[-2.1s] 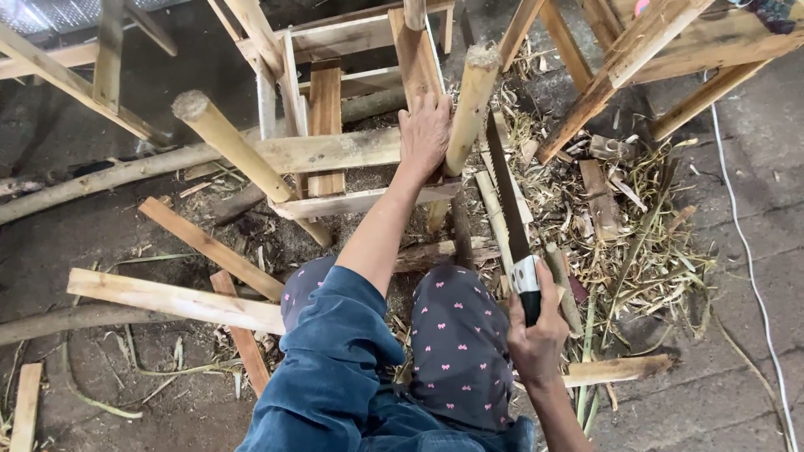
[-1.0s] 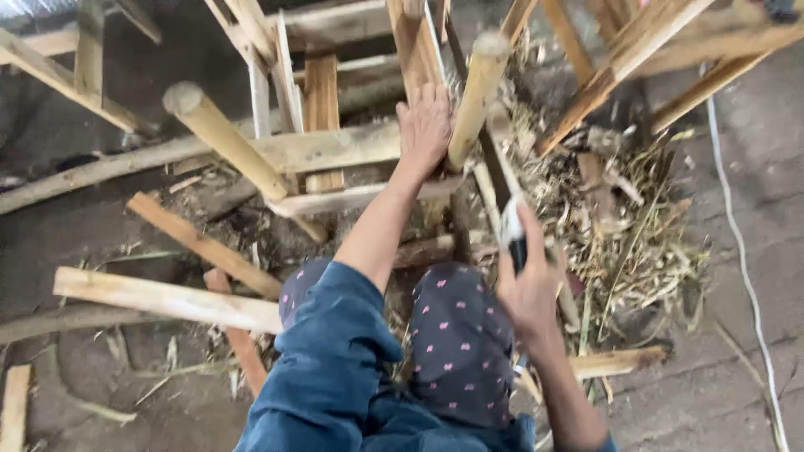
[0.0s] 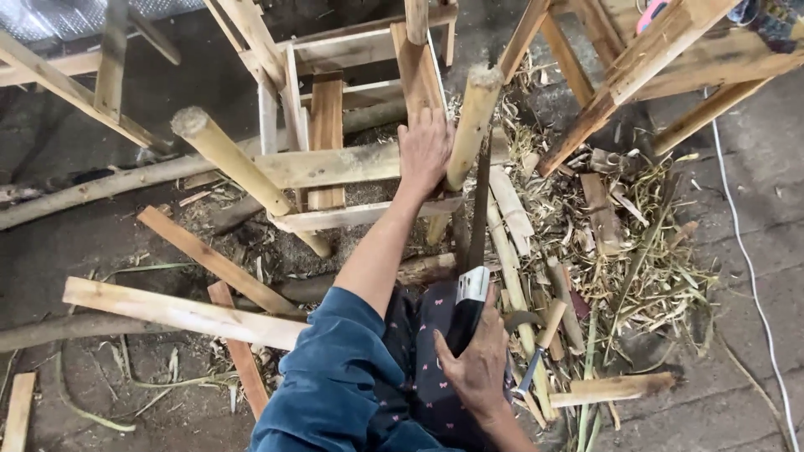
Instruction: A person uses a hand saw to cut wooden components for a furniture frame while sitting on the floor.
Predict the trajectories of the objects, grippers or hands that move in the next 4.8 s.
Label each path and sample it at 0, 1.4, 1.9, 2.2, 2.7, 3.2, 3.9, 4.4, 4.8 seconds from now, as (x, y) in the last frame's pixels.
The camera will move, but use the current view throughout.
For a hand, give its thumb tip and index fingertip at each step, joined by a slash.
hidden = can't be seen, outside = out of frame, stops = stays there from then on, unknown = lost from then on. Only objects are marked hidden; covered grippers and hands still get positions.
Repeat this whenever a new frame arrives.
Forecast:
hand saw with black handle: (477, 239) (475, 228) (475, 228) (475, 228) (475, 228) (499, 242) (511, 227) (503, 214) (505, 217)
small pink and blue device: (652, 15) (652, 15) (670, 19) (683, 22) (708, 27) stops
left hand: (447, 119)/(436, 124) (446, 130)/(436, 130) (445, 134)/(437, 133) (445, 133)/(436, 134) (446, 128)/(436, 132) (446, 123)/(432, 126) (440, 121)/(421, 124) (435, 121)/(415, 126) (430, 121)/(413, 122)

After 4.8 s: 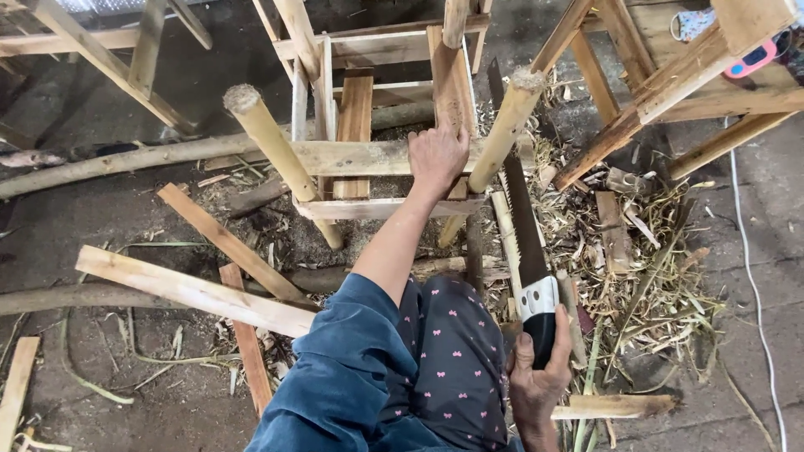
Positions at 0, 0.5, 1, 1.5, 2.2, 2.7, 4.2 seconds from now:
hand saw with black handle: (525, 226) (699, 251) (720, 252) (710, 225) (734, 219) (570, 258) (521, 216)
left hand: (460, 125)/(442, 125) (462, 127)/(444, 113) (464, 131)/(444, 103) (464, 129)/(447, 125) (464, 130)/(449, 131) (464, 134)/(462, 121) (477, 125)/(462, 121)
right hand: (524, 334)/(561, 307) (660, 400)/(717, 388) (656, 392)/(718, 383) (665, 339)/(716, 321) (669, 333)/(733, 314) (557, 395)/(578, 372) (519, 309)/(546, 272)

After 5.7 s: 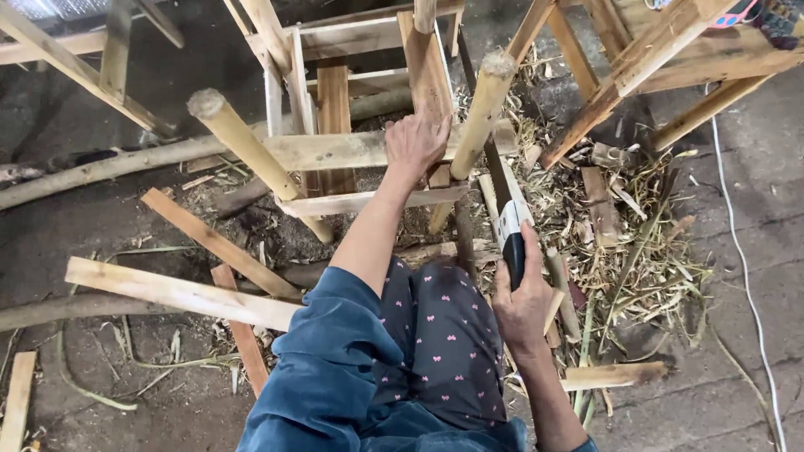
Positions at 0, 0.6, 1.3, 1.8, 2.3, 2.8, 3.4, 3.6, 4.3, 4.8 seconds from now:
hand saw with black handle: (496, 176) (512, 246) (491, 169) (495, 170) (493, 174) (486, 180) (484, 187) (487, 194) (504, 179) (492, 167)
right hand: (498, 267)/(523, 229) (514, 354)/(544, 322) (496, 262)/(517, 226) (494, 253)/(523, 221) (496, 260)/(517, 234) (475, 266)/(487, 269) (483, 282)/(491, 279) (487, 280)/(510, 261) (521, 271)/(541, 222) (505, 257)/(526, 216)

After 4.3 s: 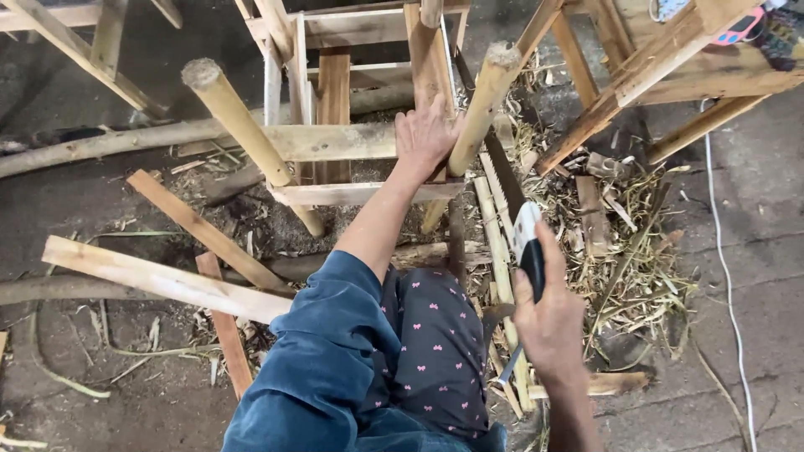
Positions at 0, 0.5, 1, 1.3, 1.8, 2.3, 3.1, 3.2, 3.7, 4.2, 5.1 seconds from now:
hand saw with black handle: (507, 182) (496, 170) (501, 158) (496, 163) (494, 159) (499, 164) (504, 242) (495, 193) (487, 172) (486, 163) (501, 175)
left hand: (461, 112)/(435, 112) (460, 110)/(435, 107) (467, 112)/(445, 112) (471, 119)/(447, 114) (460, 111)/(443, 108) (459, 113)/(430, 105) (454, 104)/(420, 92) (454, 106)/(421, 95) (454, 113)/(420, 98) (455, 109)/(425, 93) (455, 105)/(422, 86)
right hand: (520, 275)/(543, 227) (505, 261)/(527, 221) (514, 244)/(535, 198) (504, 249)/(524, 194) (494, 243)/(519, 204) (499, 229)/(529, 201) (502, 328)/(524, 301) (496, 272)/(518, 243) (483, 255)/(501, 236) (470, 249)/(492, 233) (482, 256)/(501, 247)

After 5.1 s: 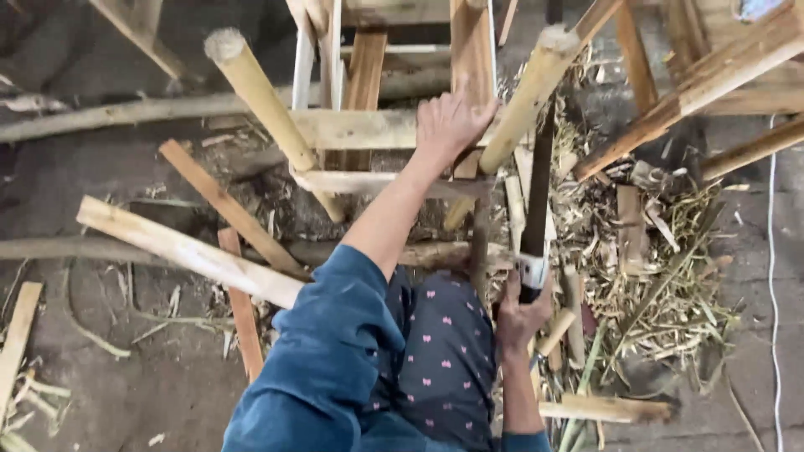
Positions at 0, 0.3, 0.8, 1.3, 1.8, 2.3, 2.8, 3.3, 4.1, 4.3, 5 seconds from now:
hand saw with black handle: (540, 182) (534, 167) (526, 161) (520, 174) (529, 166) (523, 191) (526, 168) (513, 179) (531, 213) (530, 215) (527, 251)
left hand: (499, 102)/(464, 78) (501, 101)/(467, 86) (499, 102)/(466, 96) (496, 102)/(466, 68) (492, 101)/(461, 78) (490, 101)/(459, 77) (493, 97)/(464, 72) (490, 93)/(458, 72) (479, 94)/(455, 79) stops
right hand: (510, 267)/(532, 259) (512, 256)/(533, 248) (504, 246)/(530, 238) (501, 260)/(526, 244) (513, 255)/(541, 236) (509, 285)/(535, 261) (516, 255)/(545, 220) (503, 288)/(530, 252) (521, 314)/(556, 292) (521, 314)/(556, 293) (512, 360)/(546, 332)

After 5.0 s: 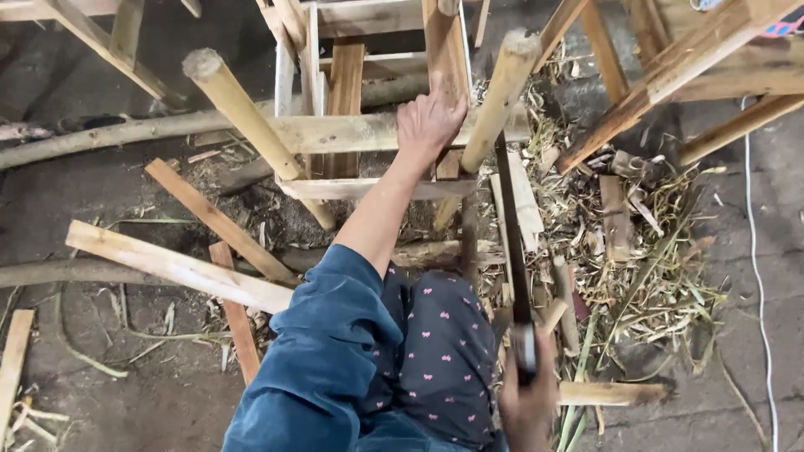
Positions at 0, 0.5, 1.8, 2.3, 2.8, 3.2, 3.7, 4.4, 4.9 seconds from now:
hand saw with black handle: (514, 245) (513, 254) (507, 239) (503, 248) (504, 231) (502, 208) (498, 183) (501, 173) (500, 168)
right hand: (508, 352)/(538, 322) (514, 351)/(539, 318) (498, 340)/(526, 313) (502, 333)/(530, 310) (499, 324)/(523, 306) (508, 302)/(509, 287) (500, 261)/(506, 243) (485, 258)/(506, 241) (487, 249)/(498, 238)

